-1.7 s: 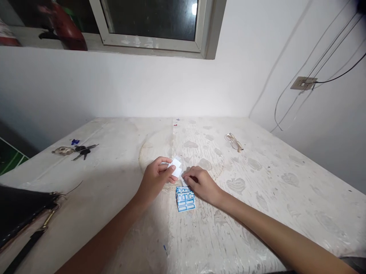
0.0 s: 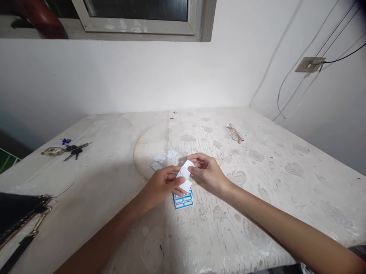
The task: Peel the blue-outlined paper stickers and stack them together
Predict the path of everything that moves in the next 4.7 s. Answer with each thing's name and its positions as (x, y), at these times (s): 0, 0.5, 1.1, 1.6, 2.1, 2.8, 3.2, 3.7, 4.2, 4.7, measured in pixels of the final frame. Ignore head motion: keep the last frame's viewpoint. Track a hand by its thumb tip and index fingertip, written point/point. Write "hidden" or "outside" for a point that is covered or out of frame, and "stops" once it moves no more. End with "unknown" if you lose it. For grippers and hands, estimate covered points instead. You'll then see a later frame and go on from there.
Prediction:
small stack of white paper slips: (184, 182) (186, 189) (184, 181) (181, 173) (183, 173) (184, 178) (184, 178) (182, 176) (182, 176) (185, 174)
left hand: (188, 177)/(187, 172) (190, 184)/(191, 181) (188, 185)/(188, 176) (186, 176)/(181, 169) (188, 178)/(182, 168) (186, 175)/(184, 172) (189, 183)/(185, 172) (185, 178)/(183, 170) (185, 178)/(183, 171) (181, 175)/(182, 169)
right hand: (188, 168)/(188, 161) (186, 175)/(183, 164) (188, 171)/(184, 162) (186, 169)/(184, 168) (187, 170)/(183, 165) (185, 174)/(183, 170) (185, 174)/(186, 171) (185, 172)/(185, 170) (186, 171)/(185, 172) (187, 171)/(183, 170)

